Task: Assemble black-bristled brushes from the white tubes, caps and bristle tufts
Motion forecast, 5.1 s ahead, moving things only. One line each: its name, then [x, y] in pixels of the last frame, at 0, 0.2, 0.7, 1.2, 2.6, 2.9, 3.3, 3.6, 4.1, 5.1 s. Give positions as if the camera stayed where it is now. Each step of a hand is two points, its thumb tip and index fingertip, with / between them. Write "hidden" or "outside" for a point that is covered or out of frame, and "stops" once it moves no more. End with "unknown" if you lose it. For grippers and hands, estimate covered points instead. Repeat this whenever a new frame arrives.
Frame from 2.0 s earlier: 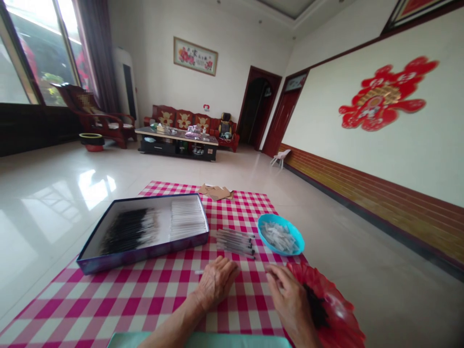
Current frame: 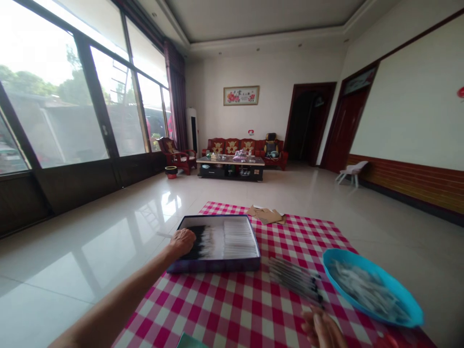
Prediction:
translucent white pen tube: [173, 238] [174, 237] [264, 291] [287, 312] [290, 317] [298, 318] [301, 324] [294, 326] [287, 318] [235, 239]
clear pen cap: hidden hidden hidden hidden [304, 318] [310, 314] [331, 288] [343, 272] [336, 268] hidden
left hand: [192, 240]/[191, 247] [196, 241]/[195, 247] [254, 244]/[260, 264] [282, 307]/[279, 311] [295, 318]/[298, 330] [290, 322]/[296, 333] [302, 320]/[299, 343] [297, 320]/[291, 336] [293, 315]/[290, 323] [244, 244]/[246, 244]

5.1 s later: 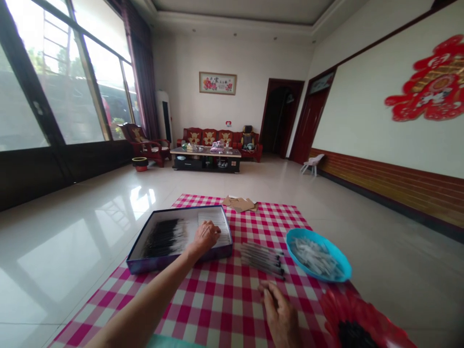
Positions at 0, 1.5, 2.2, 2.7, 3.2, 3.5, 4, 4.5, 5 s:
translucent white pen tube: hidden hidden hidden hidden [264, 294] [266, 297] [255, 287] [237, 288] [233, 292]
bunch of black-tipped pens: [262, 259] [259, 271] [261, 273] [261, 277] [260, 278] [260, 275] [255, 273] stops
left hand: [217, 234]/[219, 233] [268, 285]/[263, 263] [264, 273]/[262, 253] [261, 270]/[258, 266] [260, 266]/[255, 269] [260, 262]/[256, 264] [264, 291]/[269, 283] [254, 289]/[259, 288] [253, 291]/[252, 295]
right hand: [265, 290]/[263, 285] [293, 286]/[288, 279] [287, 297]/[280, 278] [288, 299]/[283, 281] [287, 299]/[279, 289] [289, 304]/[279, 298] [275, 294]/[270, 292] [267, 288]/[262, 286] [262, 290]/[260, 284]

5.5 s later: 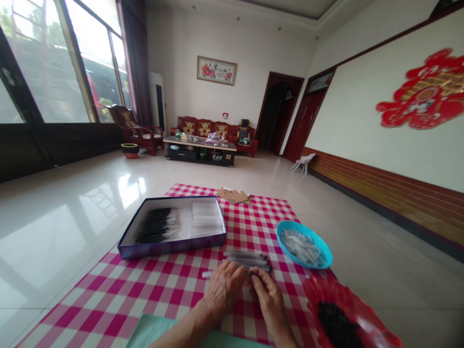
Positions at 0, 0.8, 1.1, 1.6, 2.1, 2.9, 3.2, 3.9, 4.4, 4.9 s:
translucent white pen tube: [225, 274] [225, 272] [225, 270] [225, 271] [224, 275] [220, 277] [221, 279] [223, 276] [218, 275] [216, 277]
right hand: [253, 276]/[251, 269] [253, 275]/[251, 267] [253, 275]/[249, 273] [254, 272]/[249, 274] [258, 275]/[256, 270] [334, 298]/[328, 290] [350, 312]/[340, 305] [257, 275]/[250, 272] [287, 268]/[278, 264] [285, 269]/[278, 268]

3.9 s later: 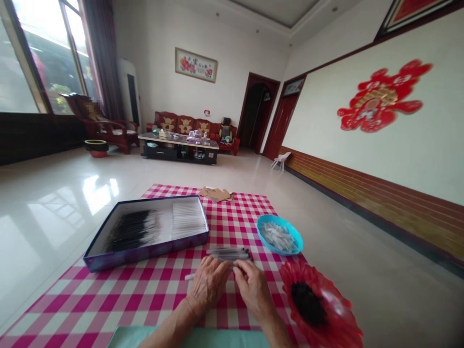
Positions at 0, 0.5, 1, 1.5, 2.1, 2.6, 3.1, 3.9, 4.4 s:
translucent white pen tube: [207, 274] [201, 273] [199, 275] [197, 276] [119, 232] [102, 234] [100, 233] [200, 276] [230, 268]
thin black pen refill: hidden [240, 265] [242, 266] [236, 266] [156, 226] [130, 226] [131, 224] hidden hidden
left hand: [228, 269]/[232, 268] [229, 271]/[229, 270] [231, 271]/[233, 272] [228, 269]/[229, 274] [159, 225]/[156, 232] [138, 233]/[136, 227] [144, 229]/[139, 231] [228, 272]/[235, 252] [227, 271]/[231, 279]
right hand: [239, 267]/[232, 265] [265, 257]/[258, 255] [263, 258]/[258, 258] [252, 264]/[247, 260] [243, 266]/[244, 260] [243, 265]/[243, 261] [243, 266]/[244, 261] [230, 272]/[228, 266] [248, 261]/[241, 259]

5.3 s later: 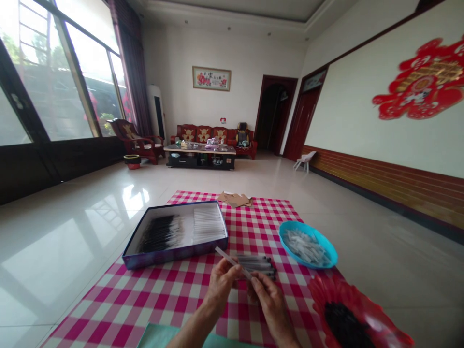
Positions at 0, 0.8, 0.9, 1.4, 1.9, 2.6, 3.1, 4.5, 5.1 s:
translucent white pen tube: [233, 263] [230, 267] [233, 268] [232, 268] [233, 269] [239, 270] [242, 276] hidden hidden
clear pen cap: [252, 277] [253, 275] [255, 275] [288, 238] hidden hidden hidden hidden hidden
left hand: [241, 265]/[239, 262] [238, 265]/[237, 266] [240, 267]/[239, 266] [240, 267]/[239, 267] [241, 269]/[241, 268] [232, 261]/[232, 255] [242, 277]/[247, 279] [238, 279]/[241, 283] [226, 275]/[230, 276]
right hand: [254, 278]/[248, 277] [256, 277]/[254, 273] [257, 277]/[254, 272] [284, 242]/[283, 244] [267, 255]/[264, 254] [255, 284]/[252, 280] [257, 283]/[254, 275] [264, 281]/[255, 273] [263, 276]/[261, 274]

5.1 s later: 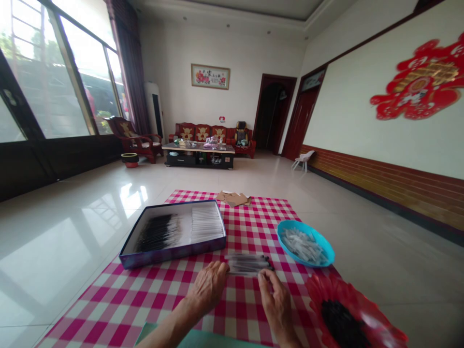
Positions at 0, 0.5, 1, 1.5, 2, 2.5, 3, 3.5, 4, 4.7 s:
translucent white pen tube: [241, 274] [233, 278] [228, 279] [228, 280] [227, 280] [227, 280] [227, 280] [227, 280] [226, 282] [224, 284]
left hand: [224, 274]/[228, 275] [250, 280]/[252, 283] [246, 279]/[245, 283] [246, 278]/[245, 283] [247, 279]/[245, 283] [247, 280]/[244, 284] [245, 277]/[243, 282] [246, 278]/[243, 285] [246, 281]/[252, 277] [246, 280]/[248, 282]
right hand: [261, 275]/[259, 273] [261, 275]/[255, 276] [256, 280]/[253, 273] [256, 281]/[254, 273] [256, 280]/[252, 275] [256, 280]/[252, 276] [259, 276]/[253, 273] [256, 280]/[254, 275] [259, 274]/[257, 270] [330, 301]/[330, 300]

